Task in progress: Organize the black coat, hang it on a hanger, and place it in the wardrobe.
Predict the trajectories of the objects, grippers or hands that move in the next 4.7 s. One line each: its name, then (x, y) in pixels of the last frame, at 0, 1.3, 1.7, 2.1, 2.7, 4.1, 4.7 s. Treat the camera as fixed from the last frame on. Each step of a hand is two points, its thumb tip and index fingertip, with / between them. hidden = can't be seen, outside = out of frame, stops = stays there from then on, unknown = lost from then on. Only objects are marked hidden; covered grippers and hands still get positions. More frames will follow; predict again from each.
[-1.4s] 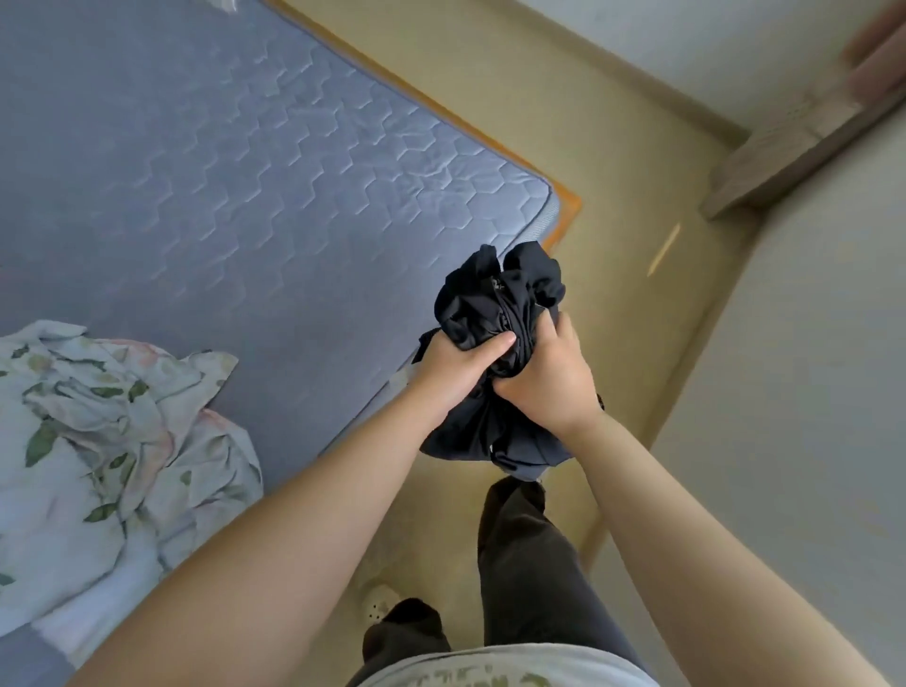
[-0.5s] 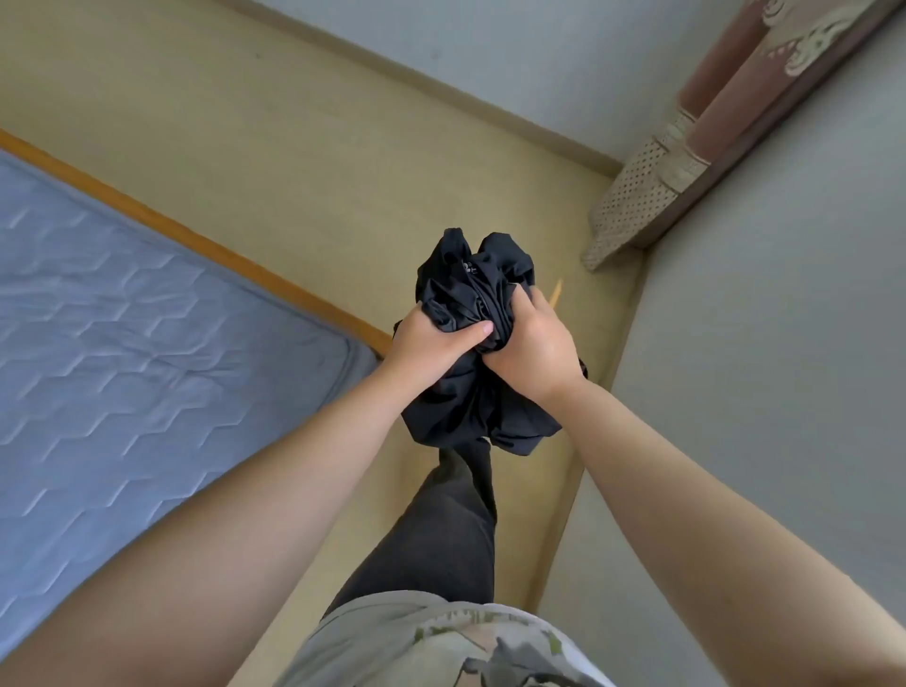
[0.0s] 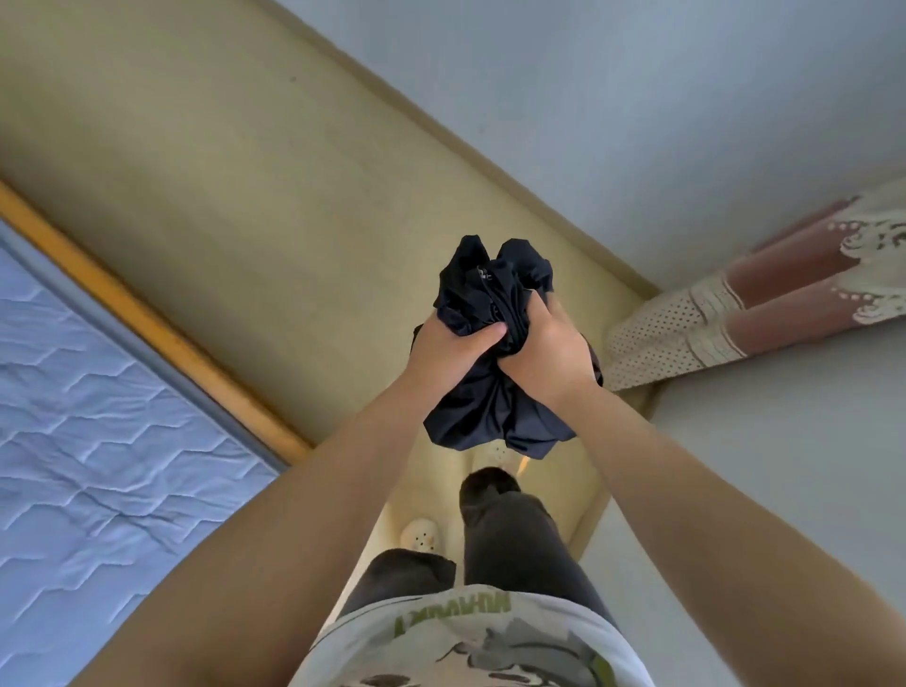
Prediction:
black coat: (498, 344) outside outside outside outside outside outside
left hand: (506, 324)/(484, 303) outside outside outside outside outside outside
right hand: (504, 346)/(515, 311) outside outside outside outside outside outside

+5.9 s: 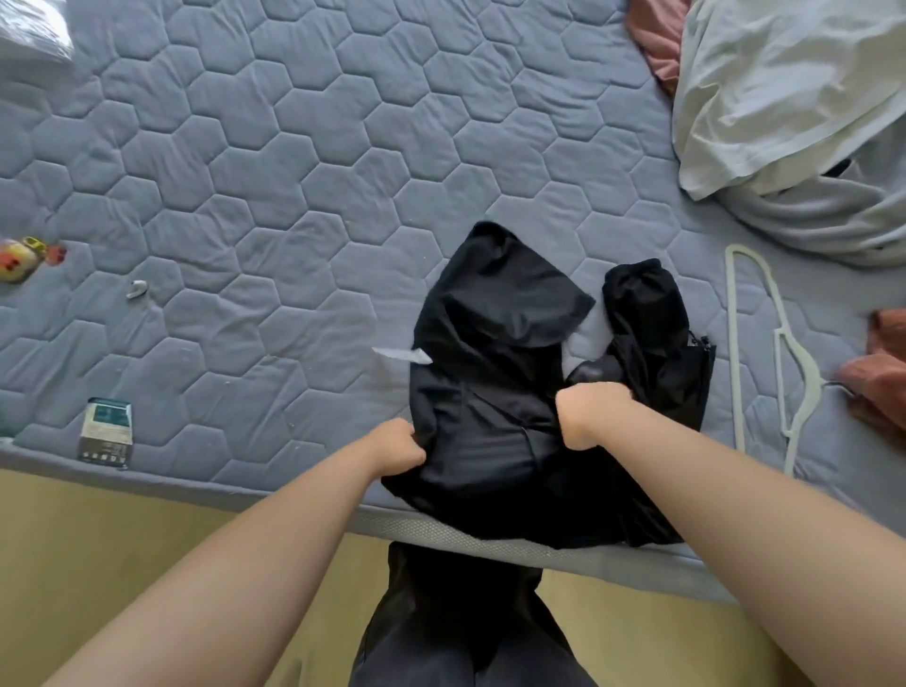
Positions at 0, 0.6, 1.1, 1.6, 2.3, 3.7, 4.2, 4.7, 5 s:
black coat: (524, 404) (538, 412) (550, 431) (564, 433) (545, 431) (598, 406) (626, 402) hidden outside
left hand: (419, 453)/(419, 462) (468, 389)/(491, 348) (475, 381)/(469, 389) (457, 349)/(457, 340) (386, 364)/(395, 325) (445, 273)/(458, 265) (477, 213)/(486, 210) unknown
right hand: (580, 424)/(567, 416) (560, 433)/(567, 407) (588, 421)/(569, 373) (656, 375)/(656, 374) (563, 378)/(563, 373) (724, 293)/(720, 291) (781, 278)/(767, 307) unknown

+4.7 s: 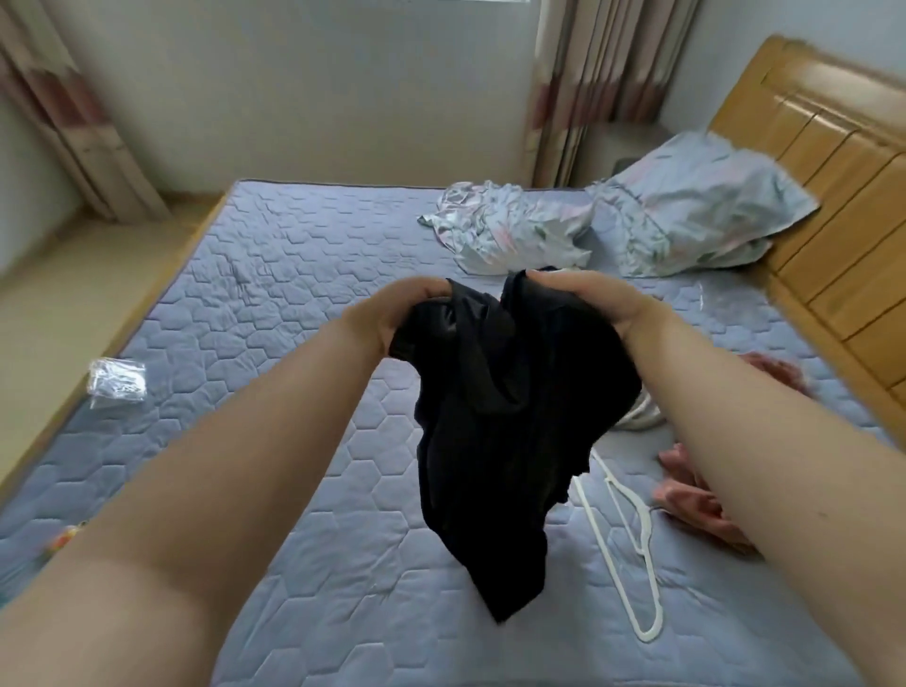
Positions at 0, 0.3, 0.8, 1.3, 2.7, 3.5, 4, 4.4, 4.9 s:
black coat: (503, 418) (478, 392) (456, 299) (454, 297) (431, 430) (441, 443) (442, 447) (431, 449) (430, 449)
left hand: (456, 300)/(470, 313) (369, 234)/(375, 233) (360, 123)/(373, 103) outside (385, 527)/(348, 499) (374, 543)/(382, 523) (346, 544)/(352, 539) (300, 581)/(307, 585) (320, 584)/(310, 610)
right hand: (520, 275)/(508, 293) (605, 197)/(598, 217) (588, 88)/(566, 100) outside (471, 568)/(473, 514) (509, 559)/(506, 547) (411, 523)/(422, 511) (392, 508)/(392, 510) (417, 519)/(415, 507)

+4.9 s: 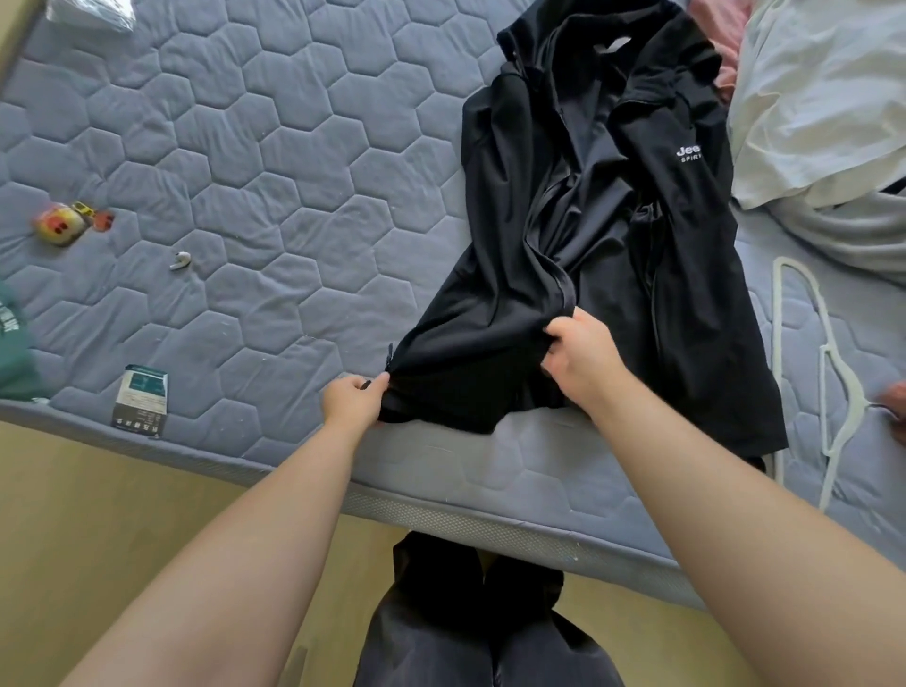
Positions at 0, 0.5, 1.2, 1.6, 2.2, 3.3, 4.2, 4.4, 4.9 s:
black coat: (595, 234) (596, 247) (617, 257) (613, 258) (599, 252) (578, 230) (653, 276) (752, 280) hidden
left hand: (386, 373)/(372, 400) (485, 394)/(507, 347) (540, 367)/(538, 365) (549, 366)/(554, 347) (560, 363)/(565, 342) (543, 101)/(548, 104) outside outside unknown
right hand: (542, 335)/(549, 319) (652, 426)/(691, 408) (709, 408)/(704, 379) (679, 390)/(665, 382) (780, 372)/(832, 330) (585, 262)/(621, 209) (833, 23)/(808, 48) outside unknown

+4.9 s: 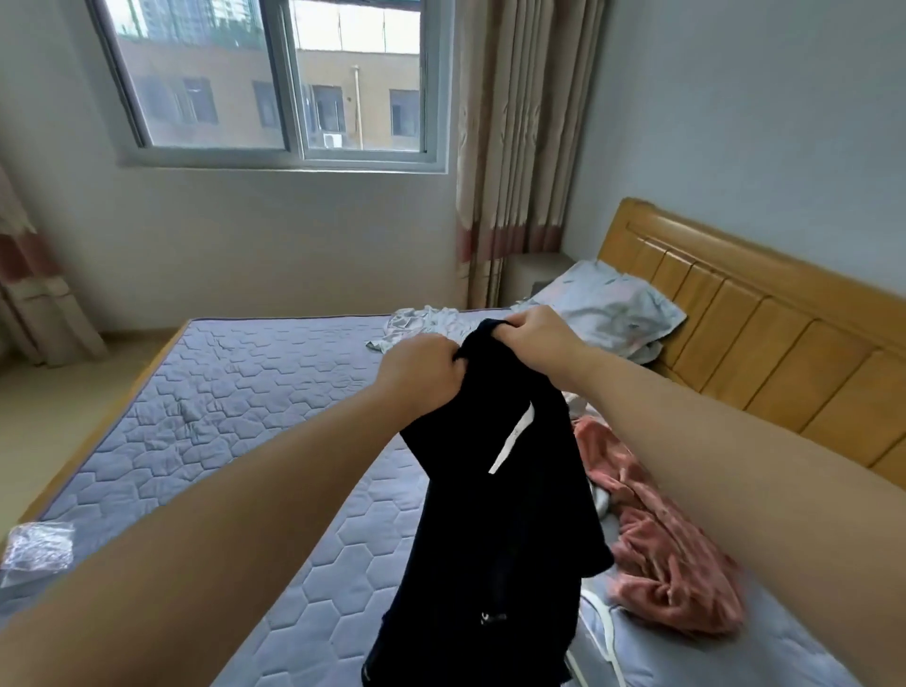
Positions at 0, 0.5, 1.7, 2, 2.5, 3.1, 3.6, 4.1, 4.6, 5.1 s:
black coat: (495, 517) (553, 438) (495, 448) (465, 473) (458, 579) (457, 602) (454, 621) (471, 613) (573, 633) outside
white clothes hanger: (597, 644) (597, 644) (597, 644) (597, 644) (597, 644) (597, 644) (573, 622) (592, 617) (726, 546) outside
left hand: (461, 349)/(449, 362) (529, 250)/(517, 278) (355, 292)/(367, 291) (364, 357)/(366, 363) (501, 523)/(490, 506) (517, 607)/(510, 619) (506, 669)/(504, 679) (528, 638)/(523, 647) (656, 538)/(640, 529) outside
right hand: (492, 329)/(496, 352) (591, 251)/(586, 240) (635, 300)/(626, 293) (580, 340)/(572, 343) (496, 475)/(493, 471) (592, 608)/(591, 611) (594, 654)/(600, 663) (611, 626)/(617, 637) (732, 551)/(734, 547) outside

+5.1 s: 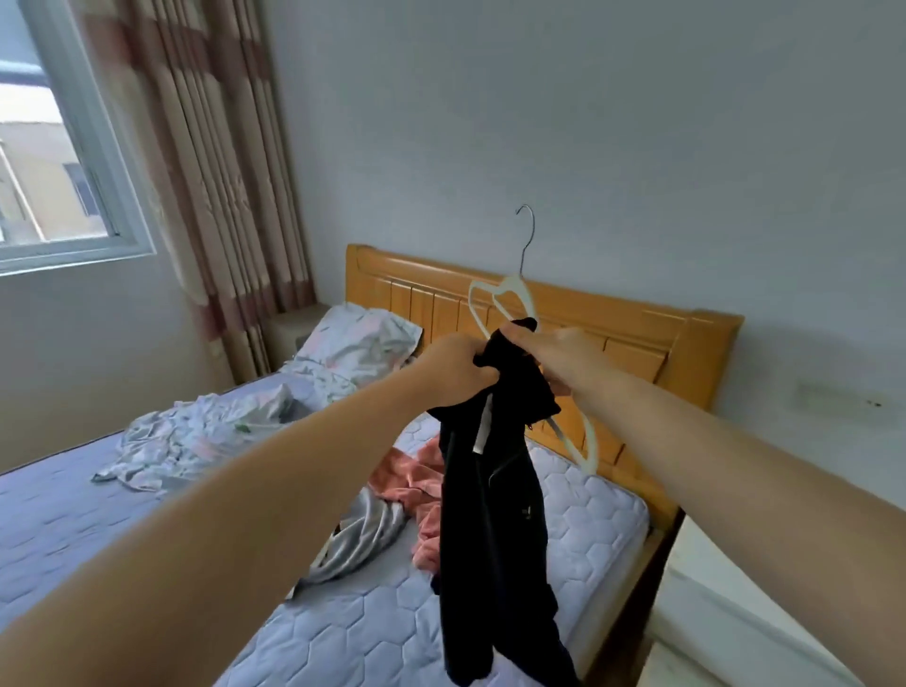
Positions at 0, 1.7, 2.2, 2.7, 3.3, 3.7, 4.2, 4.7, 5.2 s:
black coat: (495, 510) hidden hidden (582, 538) (583, 498) (586, 450) (556, 460) (586, 481) (581, 502)
white clothes hanger: (535, 347) (730, 335) (765, 431) (694, 441) (674, 439) (685, 365) (749, 345) (773, 389) (791, 420)
right hand: (500, 322)/(510, 352) (818, 347)/(788, 370) (872, 450)/(900, 497) (773, 434)/(769, 478) (708, 402)/(712, 451) (752, 357)/(754, 403) (811, 299)/(797, 295) (763, 314)/(746, 319) (687, 331)/(677, 321)

